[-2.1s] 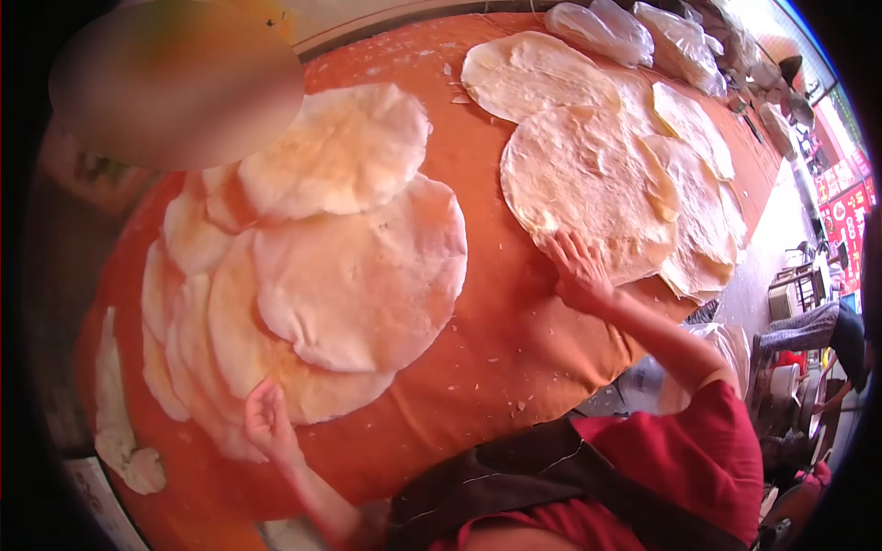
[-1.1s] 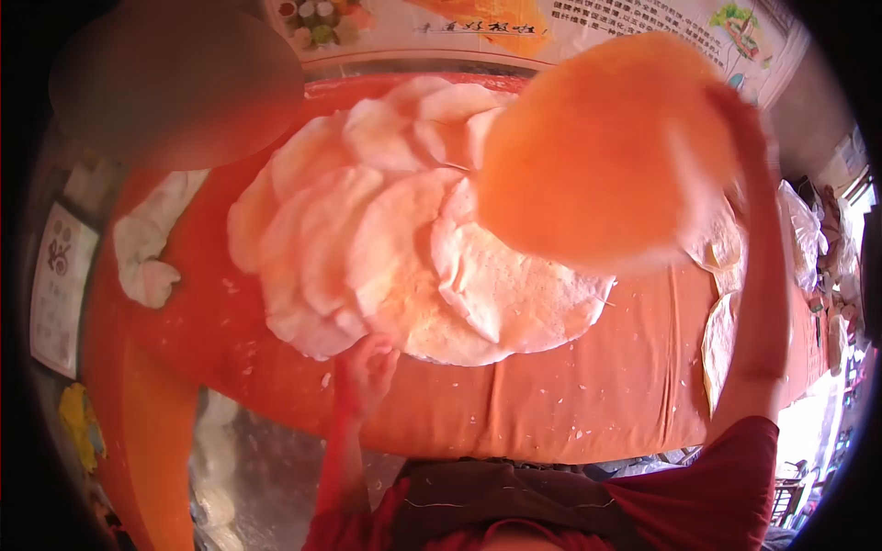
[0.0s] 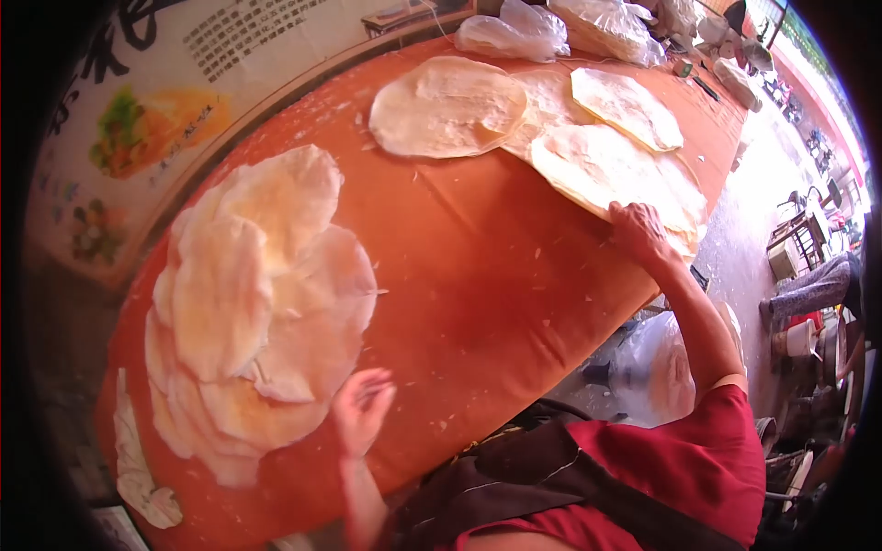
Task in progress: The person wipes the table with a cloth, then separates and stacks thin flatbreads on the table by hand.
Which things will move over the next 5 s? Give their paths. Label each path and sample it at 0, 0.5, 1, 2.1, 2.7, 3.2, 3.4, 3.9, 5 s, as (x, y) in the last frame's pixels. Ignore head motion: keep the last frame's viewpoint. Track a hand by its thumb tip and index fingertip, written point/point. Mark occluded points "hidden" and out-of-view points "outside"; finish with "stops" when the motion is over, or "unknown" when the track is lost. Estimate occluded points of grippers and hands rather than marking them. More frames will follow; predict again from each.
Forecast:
thin flatbread with a dark spot: (604, 172) (584, 257) (575, 263) (568, 255) (507, 137) (260, 327) (338, 377) stops
thin round pale flatbread: hidden hidden hidden hidden (498, 294) (497, 305) (504, 288) (522, 278) (490, 293)
left hand: (387, 390)/(380, 373) (536, 295)/(530, 262) (520, 318)/(521, 273) (528, 296)/(514, 279) (418, 331)/(412, 315) (413, 330)/(409, 309) (412, 321)/(420, 295) (461, 304)/(454, 288) (422, 314)/(410, 281)
right hand: (615, 225)/(619, 221) (587, 339)/(588, 252) (620, 237)/(621, 240) (533, 304)/(541, 273) (486, 61)/(451, 37) (338, 269)/(343, 248) (453, 356)/(438, 277) (477, 324)/(478, 303) (561, 305)/(560, 265)

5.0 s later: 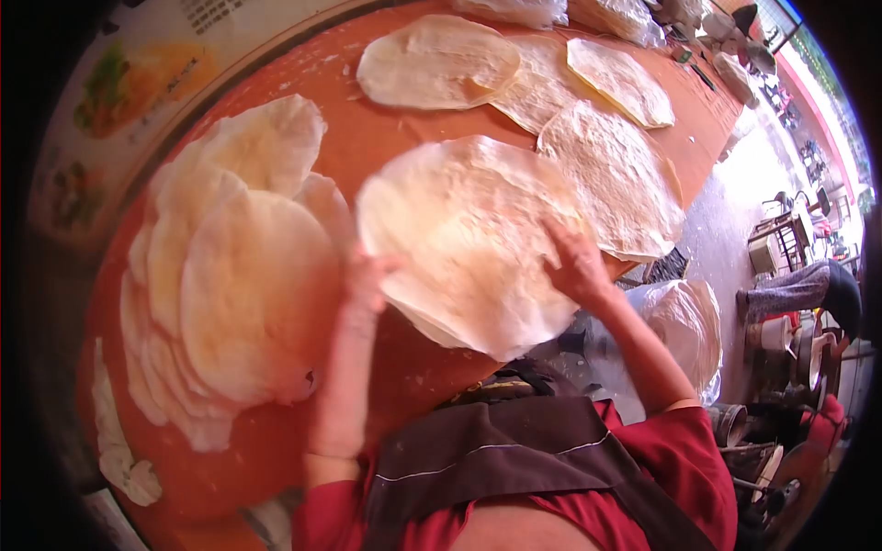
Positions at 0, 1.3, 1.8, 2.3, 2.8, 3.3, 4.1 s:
thin round pale flatbread: (471, 245) (221, 365) stops
thin round pale flatbread: (613, 179) (267, 178) (264, 224) stops
thin round pale flatbread: (437, 62) (437, 62) (437, 62) (412, 123) (441, 184) (446, 188) (449, 158)
left hand: (401, 260)/(390, 227) (266, 440)/(235, 422) (278, 419)/(257, 403) (354, 269)/(349, 254) (404, 229)/(374, 191) (404, 247)/(379, 210) (382, 230)/(382, 219)
right hand: (544, 260)/(546, 218) (380, 96)/(378, 87) (443, 112)/(438, 102) (452, 145)/(459, 144) (429, 260)/(420, 188) (448, 208)/(451, 207) (473, 142)/(460, 143)

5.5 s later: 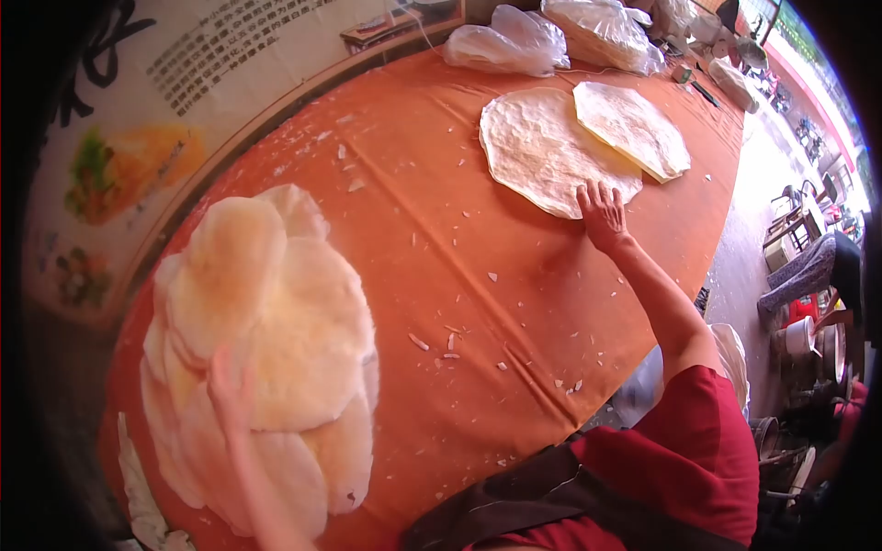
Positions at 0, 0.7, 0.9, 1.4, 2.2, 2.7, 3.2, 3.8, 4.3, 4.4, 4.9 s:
thin round pale flatbread: (554, 153) (504, 278) (507, 274) (580, 128) (547, 269) (374, 335) (352, 365) stops
thin round pale flatbread: hidden hidden hidden (485, 312) (494, 445) hidden hidden hidden hidden hidden hidden
thin flatbread with browned patches: (631, 129) (631, 129) (631, 129) (631, 129) (631, 129) (631, 129) (642, 120) (630, 230) (624, 240) (618, 242) (566, 253)
left hand: (251, 374)/(231, 349) (463, 344)/(452, 307) (467, 332)/(459, 302) (435, 379)/(425, 351) (427, 373)/(434, 350) (299, 409)/(270, 369) (388, 434)/(354, 419) (606, 288)/(575, 252) (573, 286)/(550, 263) (544, 278)/(527, 260) (513, 301)/(488, 270)
right hand: (590, 207)/(588, 193) (513, 382)/(492, 302) (502, 355)/(494, 316) (650, 125)/(632, 114) (658, 247)/(650, 241) (641, 253)/(637, 253) (630, 150)/(630, 151) (617, 301)/(616, 279) (649, 322)/(642, 271) (655, 308)/(651, 271) (636, 300)/(633, 267)

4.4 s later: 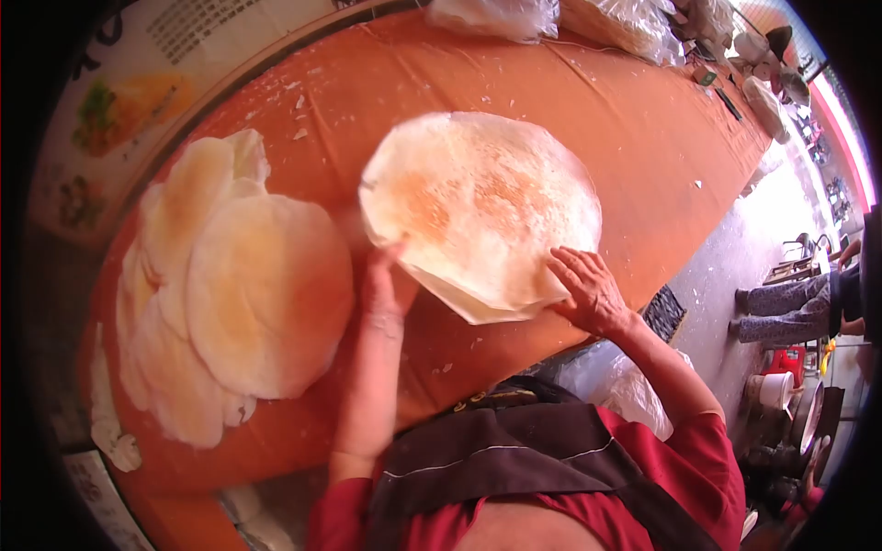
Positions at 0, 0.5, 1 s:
thin flatbread with browned patches: (481, 215) (386, 215) (154, 99)
left hand: (401, 240)/(403, 220) (350, 257)/(343, 223) (140, 161)/(139, 131)
right hand: (555, 308)/(552, 262) (521, 291)/(513, 250) (489, 250)/(483, 219)

